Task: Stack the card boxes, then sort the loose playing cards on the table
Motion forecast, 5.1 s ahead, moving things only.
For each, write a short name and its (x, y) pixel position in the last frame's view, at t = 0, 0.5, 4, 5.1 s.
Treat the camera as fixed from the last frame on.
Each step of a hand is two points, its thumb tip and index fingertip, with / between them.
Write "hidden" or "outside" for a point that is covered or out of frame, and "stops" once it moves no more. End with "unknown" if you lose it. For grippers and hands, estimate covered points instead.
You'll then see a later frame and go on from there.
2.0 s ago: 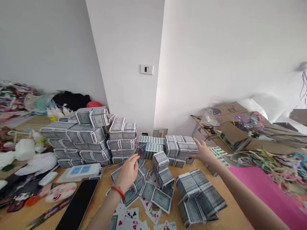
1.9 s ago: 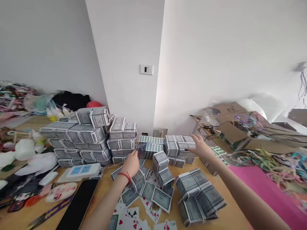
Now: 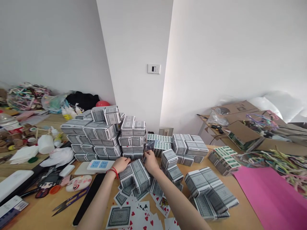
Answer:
grey L-shaped playing-card box: (136, 176) (136, 176) (126, 173) (126, 173)
left hand: (131, 159)/(130, 167) (129, 159)/(129, 166) (175, 145)/(174, 138) (168, 143)/(170, 140)
right hand: (147, 162)/(144, 156) (148, 159)/(145, 151) (201, 139)/(198, 144) (197, 144)/(194, 148)

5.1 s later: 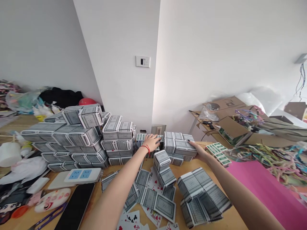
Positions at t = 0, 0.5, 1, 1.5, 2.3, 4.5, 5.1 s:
grey L-shaped playing-card box: (170, 142) (171, 143) (171, 142) (172, 142) (172, 142) (180, 146) (180, 146)
green and white card box: (218, 155) (218, 155) (218, 155) (218, 155) (218, 155) (205, 148) (217, 151)
left hand: (160, 143)/(162, 139) (162, 133)/(168, 139) (159, 132)/(161, 141) (166, 135)/(172, 146) (164, 148)/(170, 139) (153, 192)/(157, 183) (168, 178)/(164, 156)
right hand: (189, 142)/(186, 146) (193, 140)/(188, 142) (195, 139)/(187, 143) unknown

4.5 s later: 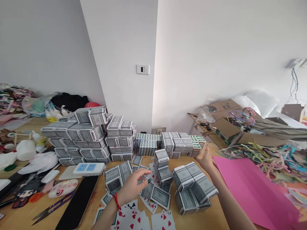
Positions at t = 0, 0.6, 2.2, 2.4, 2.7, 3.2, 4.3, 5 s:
grey L-shaped playing-card box: (182, 142) (182, 142) hidden (188, 139) (184, 127) (151, 134) (153, 141) (190, 136)
left hand: (149, 180)/(153, 173) (162, 170)/(160, 152) (172, 147)/(172, 140) (172, 149)/(172, 139) (182, 139)/(177, 119) (149, 141)/(143, 130) (151, 148)/(145, 136) (173, 150)/(173, 130)
right hand: (195, 155)/(204, 145) (208, 196)/(203, 174) unknown

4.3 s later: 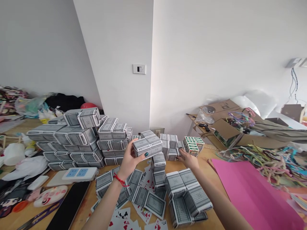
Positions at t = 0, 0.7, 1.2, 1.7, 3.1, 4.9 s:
grey L-shaped playing-card box: (189, 188) (189, 188) (189, 188) (189, 188) hidden (183, 135)
grey L-shaped playing-card box: (148, 144) (187, 138) (187, 140) hidden (180, 149) (180, 149)
left hand: (144, 152)/(139, 140) (169, 153)/(170, 132) (166, 149)/(166, 141) (165, 148)/(165, 141) (159, 170)/(163, 159) (153, 165)/(150, 152)
right hand: (179, 157)/(178, 150) (192, 137)/(191, 134) (195, 139)/(195, 135) unknown

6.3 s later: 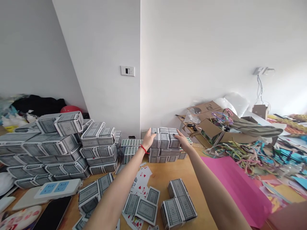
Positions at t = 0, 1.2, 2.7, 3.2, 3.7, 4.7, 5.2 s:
grey L-shaped playing-card box: (95, 193) (95, 193) (103, 196) (101, 194) (96, 198) stops
grey L-shaped playing-card box: (160, 138) (156, 143) stops
grey L-shaped playing-card box: (178, 204) (178, 204) (174, 189) (196, 136) (142, 177) (157, 126) (159, 129)
left hand: (156, 134)/(152, 128) (152, 133)/(143, 126) (100, 204)/(96, 189) (89, 208)/(92, 198) (150, 198)/(125, 171) (153, 116)/(154, 116) unknown
right hand: (175, 135)/(177, 129) (181, 133)/(188, 126) (178, 209)/(175, 180) (201, 128)/(193, 125) (156, 174)/(152, 163) (163, 126)/(159, 113) (164, 128)/(162, 121)

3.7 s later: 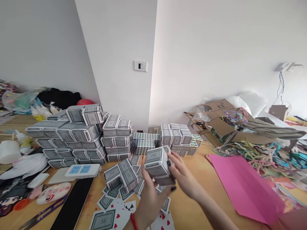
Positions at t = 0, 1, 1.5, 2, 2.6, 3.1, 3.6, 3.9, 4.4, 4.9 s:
grey L-shaped playing-card box: (122, 177) (122, 177) (122, 177) (122, 177) (125, 177) (132, 182) (146, 200) (154, 199) (152, 208) (149, 200)
grey L-shaped playing-card box: (159, 165) (170, 121) (170, 124) stops
left hand: (168, 183)/(143, 159) (167, 111)/(168, 111) unknown
right hand: (171, 164)/(167, 155) (176, 121)/(173, 109) (175, 124)/(174, 117) unknown

